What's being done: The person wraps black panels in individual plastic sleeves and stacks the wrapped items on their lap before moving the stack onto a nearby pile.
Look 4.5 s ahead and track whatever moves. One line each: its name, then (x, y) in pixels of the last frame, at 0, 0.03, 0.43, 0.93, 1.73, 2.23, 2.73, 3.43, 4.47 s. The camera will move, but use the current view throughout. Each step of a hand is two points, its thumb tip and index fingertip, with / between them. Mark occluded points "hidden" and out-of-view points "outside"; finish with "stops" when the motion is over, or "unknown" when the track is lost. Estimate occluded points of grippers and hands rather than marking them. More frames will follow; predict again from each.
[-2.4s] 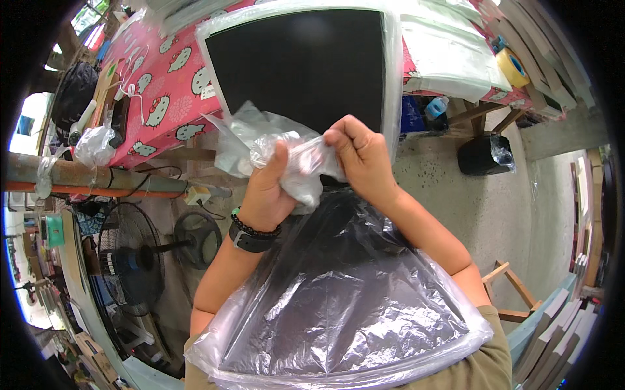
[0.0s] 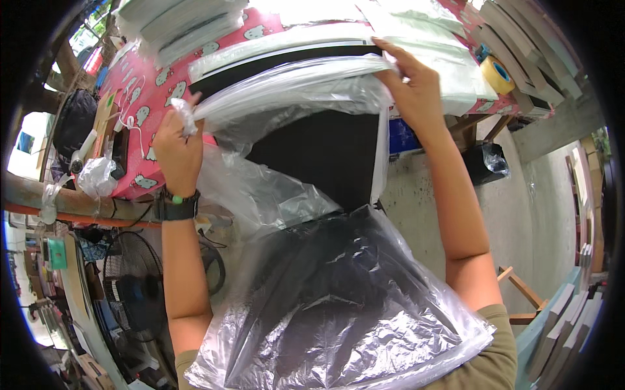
black and white panel: (308, 132) (308, 137) (310, 195) (320, 246) (312, 315) (328, 302) stops
clear plastic sleeve: (293, 93) (298, 98) (310, 183) (320, 248) (312, 320) (328, 306) stops
clear plastic sleeve: (259, 195) (260, 197) (190, 264) (255, 223) (121, 231) (242, 201) (286, 201) (324, 190) (268, 220)
left hand: (204, 111)/(197, 97) (201, 113)/(194, 98) (163, 178)/(168, 157) (265, 235)/(265, 228) (53, 213)/(57, 220) (257, 152)/(280, 127) (292, 166)/(302, 161) (170, 164)/(218, 141) (188, 183)/(171, 162)
right hand: (375, 70)/(378, 46) (381, 71)/(383, 49) (456, 121)/(438, 108) (394, 213)/(389, 208) (397, 309)/(349, 310) (302, 178)/(299, 173) (309, 168)/(313, 173) (443, 106)/(424, 115) (405, 214)/(374, 209)

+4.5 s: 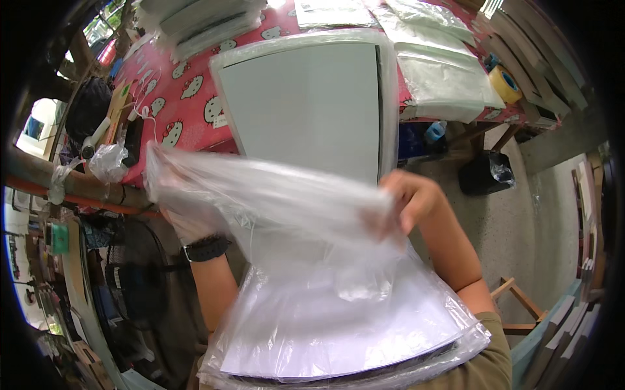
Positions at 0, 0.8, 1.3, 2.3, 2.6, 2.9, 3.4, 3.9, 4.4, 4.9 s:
black and white panel: (308, 117) (323, 141) (336, 257) (342, 283) stops
clear plastic sleeve: (283, 205) (322, 116) (336, 258) (344, 288) stops
clear plastic sleeve: hidden hidden hidden (438, 67) (434, 74) (435, 70) (453, 46) (326, 96) (305, 109) (301, 177)
clear plastic sleeve: hidden hidden hidden hidden hidden hidden hidden (326, 96) (305, 109) (301, 177)
left hand: (203, 171)/(187, 149) (188, 124)/(210, 117) (264, 222)/(266, 227) (288, 234)/(296, 226) (290, 236)/(297, 227) (291, 236)/(297, 226) (255, 203)/(256, 184) (274, 140)/(276, 126) (245, 123)/(259, 105) (282, 138)/(266, 107)
right hand: (412, 208)/(383, 202) (409, 81)/(396, 78) (392, 198)/(391, 195) (447, 94)/(446, 96) (460, 88)/(457, 89) (471, 60)/(470, 59) (475, 8)/outside (362, 102)/(348, 87) (381, 74)/(384, 61) (320, 163)/(319, 144)

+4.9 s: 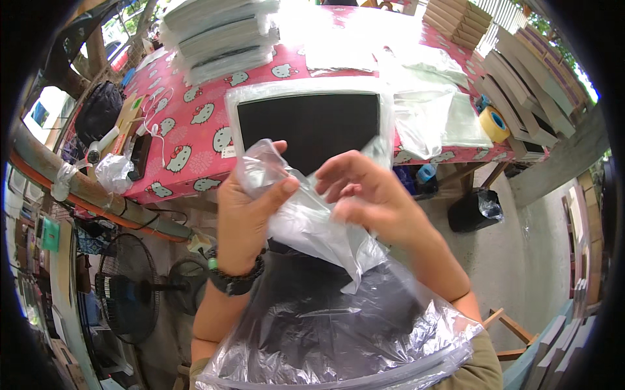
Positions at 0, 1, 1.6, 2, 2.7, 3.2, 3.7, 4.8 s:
black and white panel: (311, 132) (311, 132) (311, 132) (311, 132) (311, 132) (311, 132) (311, 132) (314, 177)
clear plastic sleeve: (308, 214) (315, 232) (314, 248) (304, 250) (292, 245) (399, 177) (268, 242) (312, 146)
clear plastic sleeve: (308, 214) (315, 232) (314, 248) (304, 250) (292, 245) (176, 225) (144, 185) (239, 202)
left hand: (295, 180)/(281, 152) (304, 199)/(309, 195) (298, 208)/(306, 208) (263, 224)/(281, 205) (251, 209)/(270, 223) (105, 248)/(109, 240) (171, 201)/(191, 212) (242, 127)/(237, 102)
right hand: (325, 204)/(324, 188) (325, 205)/(328, 205) (326, 216)/(332, 214) (317, 215)/(321, 212) (302, 223)/(299, 222) (497, 136)/(487, 139) (368, 278)/(357, 272) (387, 112)/(381, 95)

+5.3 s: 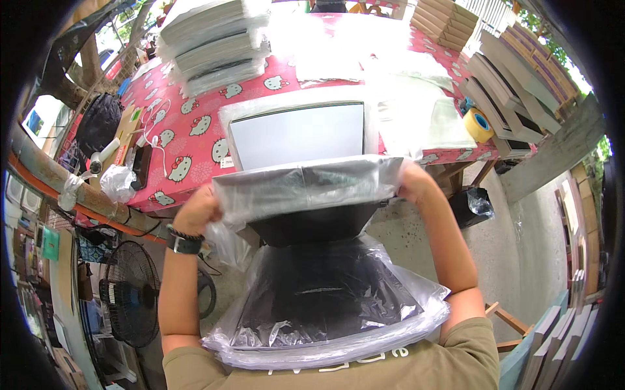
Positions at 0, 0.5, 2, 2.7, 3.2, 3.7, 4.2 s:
black and white panel: (311, 205) (309, 209) (304, 236) (317, 295) (327, 307) (307, 314) (318, 288)
clear plastic sleeve: (308, 187) (309, 206) (306, 234) (320, 299) (330, 310) (307, 318) (318, 292)
clear plastic sleeve: (229, 244) (246, 246) hidden (242, 234) (244, 236) (246, 240) (242, 192)
left hand: (227, 197)/(230, 194) (248, 241)/(252, 248) (244, 248)/(251, 250) (267, 247)/(261, 246) (269, 255)/(267, 249) (268, 257)/(267, 253) (232, 171)/(249, 145)
right hand: (379, 166)/(373, 163) (375, 218)/(371, 221) (370, 231)/(362, 229) (358, 227)/(357, 223) (350, 243)/(351, 233) (371, 318)/(324, 321) (314, 209)/(312, 205)

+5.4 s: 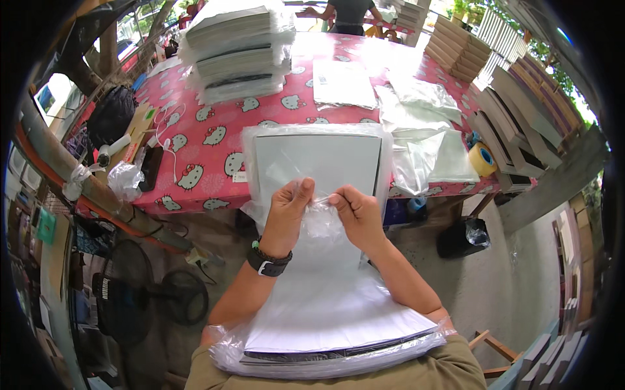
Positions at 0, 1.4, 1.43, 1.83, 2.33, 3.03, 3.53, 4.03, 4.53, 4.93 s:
black and white panel: (317, 175) (317, 175) (317, 175) (317, 175) (320, 199) (322, 224) (323, 279) (325, 216) (325, 319) (328, 316)
clear plastic sleeve: (314, 216) (321, 246) (316, 253) (364, 251) (329, 173) (326, 205) (326, 279) (331, 214) (327, 322) (330, 319)
left hand: (308, 185)/(311, 195) (311, 238)/(317, 233) (298, 236)/(311, 237) (243, 277)/(271, 280) (256, 159)/(246, 134) (239, 193)/(251, 190) (259, 264)/(263, 261) (263, 257)/(264, 248) (264, 276)/(268, 272) (280, 251)/(288, 244)
right hand: (332, 197)/(336, 202) (327, 224)/(330, 224) (330, 230)/(333, 230) (402, 215)/(375, 210) (390, 155)/(385, 145) (401, 207)/(391, 195) (365, 259)/(363, 254) (381, 249)/(371, 233) (374, 266)/(365, 262) (412, 160)/(420, 160)

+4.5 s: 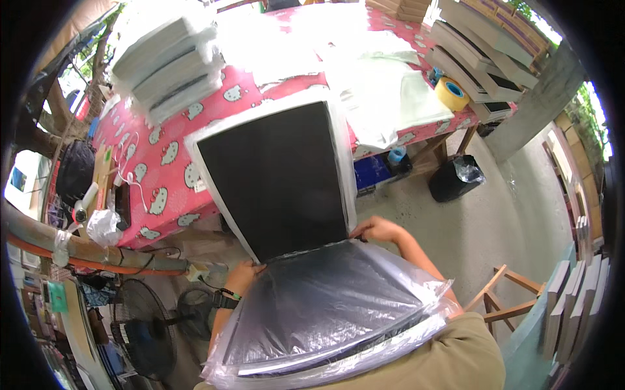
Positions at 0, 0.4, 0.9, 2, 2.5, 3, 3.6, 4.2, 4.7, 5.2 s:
clear plastic sleeve: (373, 112) (366, 117) (342, 129) (288, 199) (299, 198) (259, 218) (263, 223) (269, 227) (265, 229) (266, 220)
left hand: (257, 273)/(260, 268) (258, 246)/(265, 237) (239, 213)/(205, 130) (317, 241)/(285, 171) (309, 219)/(295, 199) (208, 193)/(212, 184) (255, 196)/(258, 188) (266, 197)/(266, 193) (248, 203)/(251, 197) (200, 217)/(201, 207)
right hand: (363, 233)/(353, 231) (374, 113)/(384, 110) (347, 139)/(333, 118) (296, 152)/(300, 147) (281, 166)/(292, 152) (340, 222)/(327, 203) (273, 189)/(280, 194) (275, 187)/(281, 188) (272, 190)/(279, 191) (350, 137)/(339, 147)

